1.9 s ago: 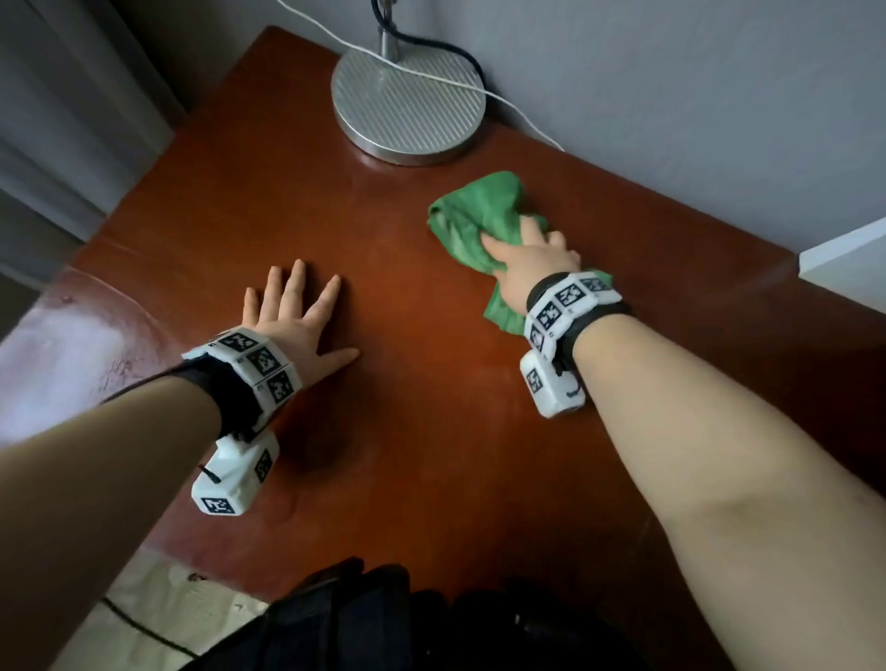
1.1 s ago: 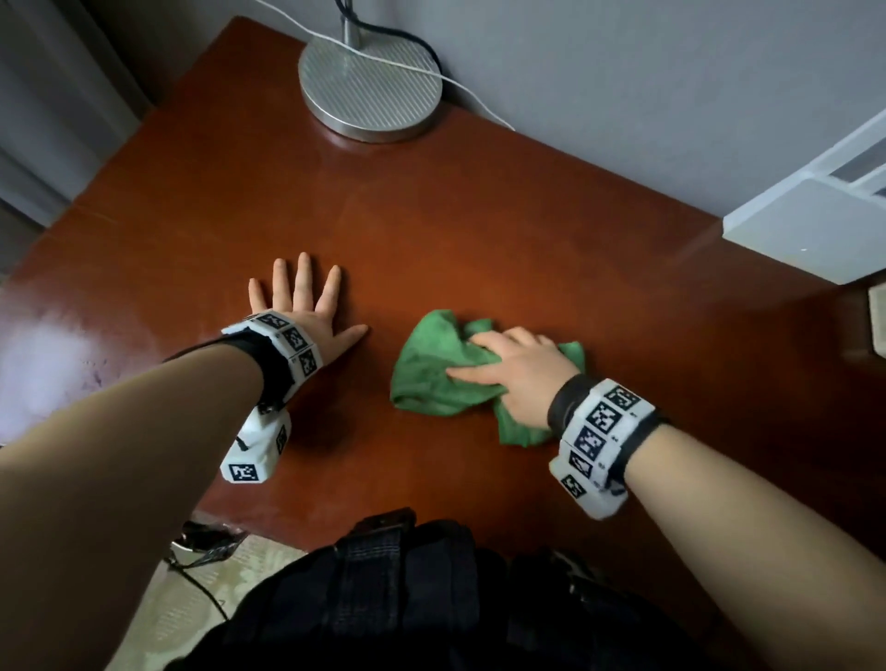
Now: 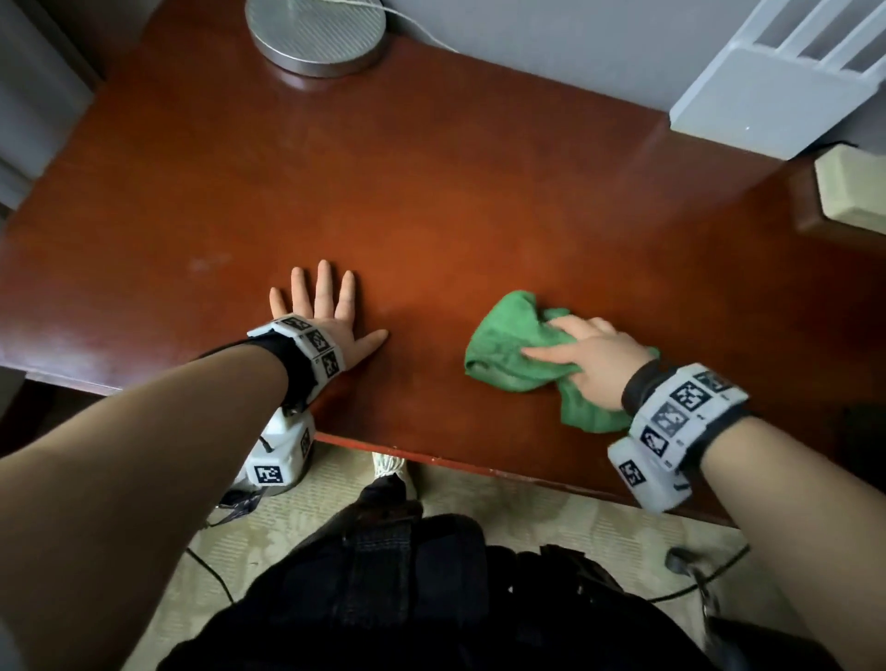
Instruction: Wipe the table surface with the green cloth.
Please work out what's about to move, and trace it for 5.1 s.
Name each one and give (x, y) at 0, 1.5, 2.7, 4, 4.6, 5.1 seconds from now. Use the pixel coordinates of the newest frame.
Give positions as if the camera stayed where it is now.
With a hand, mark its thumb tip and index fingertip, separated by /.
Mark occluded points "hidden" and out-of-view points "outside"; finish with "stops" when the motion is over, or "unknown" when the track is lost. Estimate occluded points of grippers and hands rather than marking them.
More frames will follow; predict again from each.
green cloth: (533, 351) (551, 408) (450, 445) (438, 309) (428, 296) (345, 388)
left hand: (388, 330)/(349, 273) (420, 394)/(366, 316) (339, 451)/(316, 328) (321, 441)/(305, 326) (294, 440)/(285, 324) (208, 415)/(207, 311)
right hand: (570, 356)/(515, 336) (558, 457)/(541, 398) (503, 450)/(435, 435) (483, 331)/(429, 311) (470, 325)/(422, 298) (396, 389)/(336, 369)

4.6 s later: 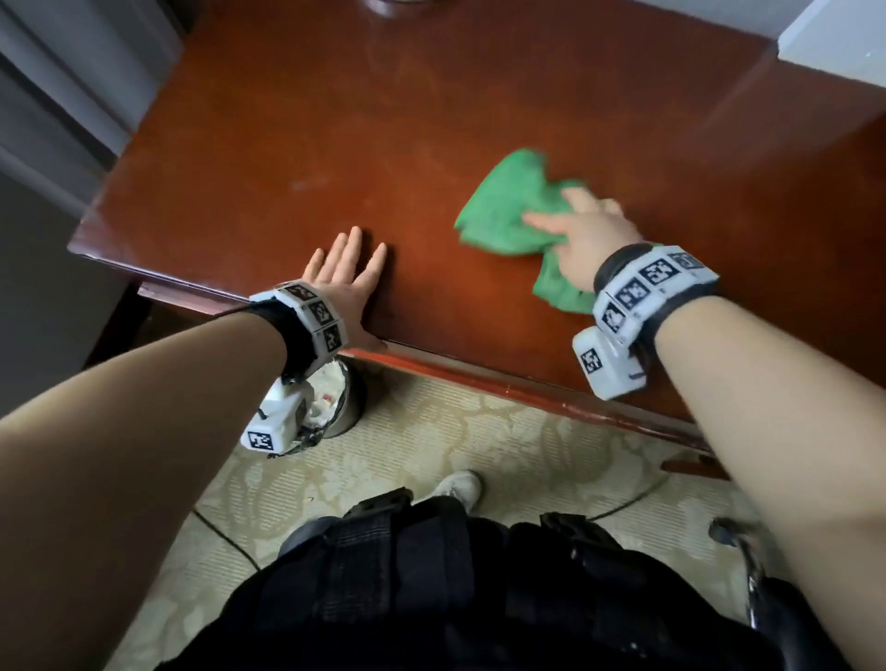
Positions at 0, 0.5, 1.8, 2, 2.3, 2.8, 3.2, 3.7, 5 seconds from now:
green cloth: (526, 219) (443, 305) (559, 268) (444, 257) (548, 161) (450, 136) (394, 193) (386, 191) (379, 278)
left hand: (390, 354)/(383, 244) (313, 325)/(312, 228) (312, 310)/(315, 225) (296, 287)/(285, 192) (297, 282)/(283, 189) (299, 280)/(287, 187) (298, 276)/(289, 182) (299, 277)/(291, 178) (140, 288)/(165, 192)
right hand: (569, 248)/(519, 222) (495, 305)/(435, 287) (546, 311)/(557, 268) (458, 303)/(437, 261) (544, 202)/(540, 170) (479, 167)/(448, 146) (404, 226)/(387, 201) (376, 210)/(381, 159) (362, 280)/(408, 253)

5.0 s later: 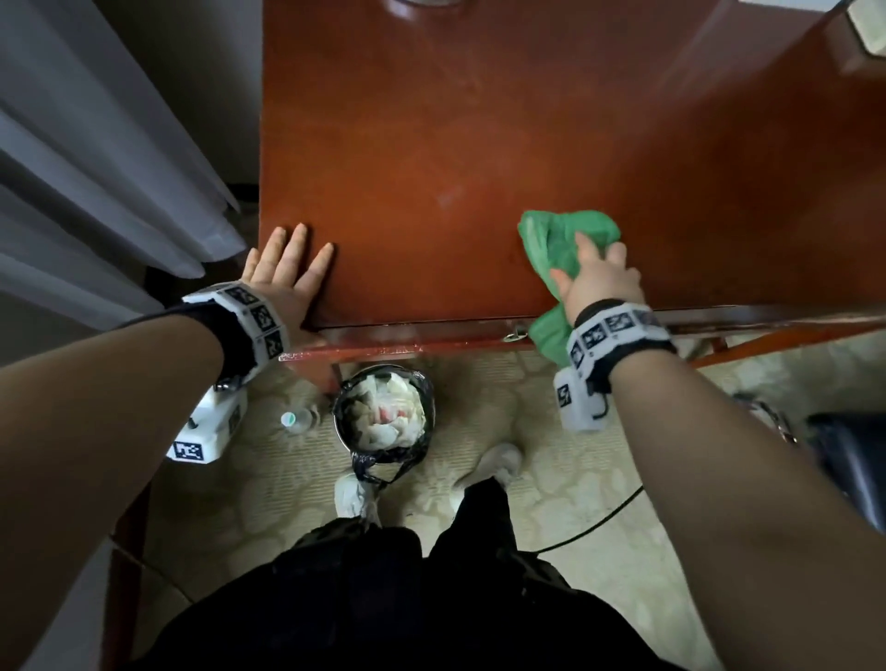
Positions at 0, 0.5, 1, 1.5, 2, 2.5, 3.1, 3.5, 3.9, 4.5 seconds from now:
green cloth: (562, 263) (469, 245) (288, 205) (315, 231) (496, 160) (431, 133) (363, 266) (349, 112) (357, 233) (454, 96)
left hand: (332, 345)/(328, 243) (283, 358)/(240, 277) (289, 390)/(264, 304) (208, 356)/(182, 286) (325, 265)/(292, 203) (343, 273)/(299, 207) (321, 321)/(236, 243) (330, 321)/(240, 248) (316, 314)/(216, 260) (386, 208)/(322, 142)
right hand: (557, 268)/(578, 234) (462, 255)/(472, 208) (293, 223)/(284, 171) (320, 247)/(300, 200) (495, 174)/(498, 134) (438, 148)/(426, 104) (381, 253)/(327, 234) (379, 120)/(353, 86) (372, 228)/(317, 222) (467, 113)/(451, 73)

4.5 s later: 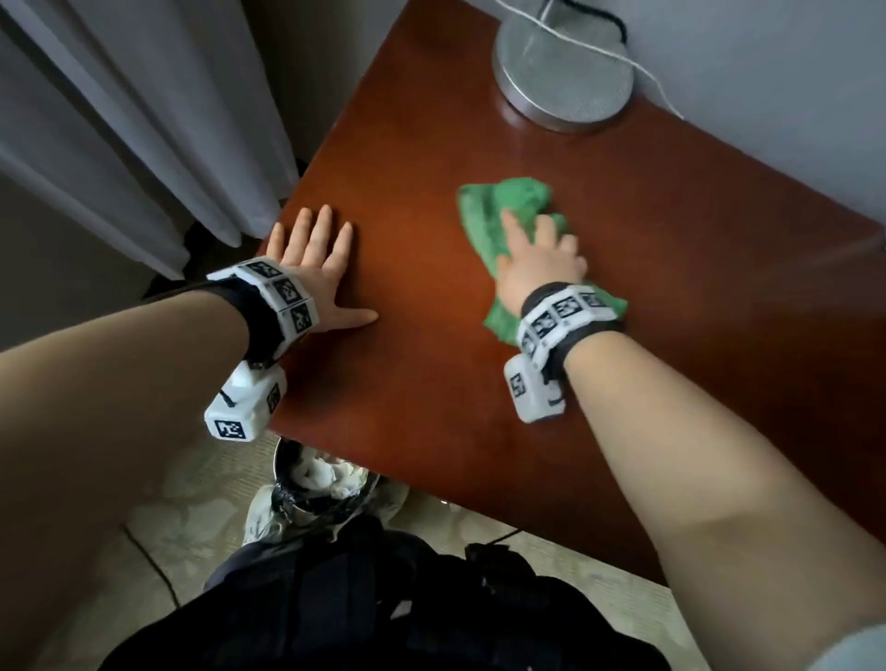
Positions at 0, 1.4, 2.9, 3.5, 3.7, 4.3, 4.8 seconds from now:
green cloth: (507, 232) (472, 136) (380, 119) (440, 16) outside (461, 90) (593, 164)
left hand: (378, 315)/(349, 221) (378, 316)/(348, 220) (369, 316)/(353, 217) (401, 235)/(379, 132) stops
right hand: (510, 256)/(516, 208) (455, 168)/(465, 128) (391, 137)/(371, 101) (447, 46)/(454, 9) (432, 35)/(430, 13) (465, 112)/(455, 75) (583, 187)/(592, 152)

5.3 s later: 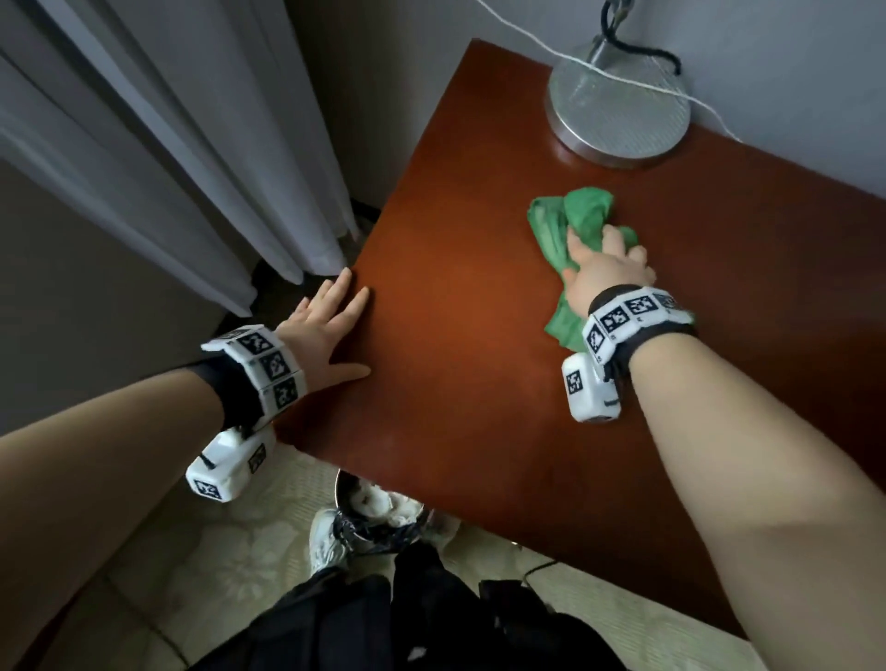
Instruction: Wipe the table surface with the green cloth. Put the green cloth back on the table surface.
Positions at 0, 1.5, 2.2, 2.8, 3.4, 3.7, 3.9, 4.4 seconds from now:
green cloth: (570, 242) (573, 666) outside outside outside outside outside outside
left hand: (371, 368)/(362, 281) (522, 583)/(564, 581) unknown
right hand: (569, 268)/(567, 230) outside unknown

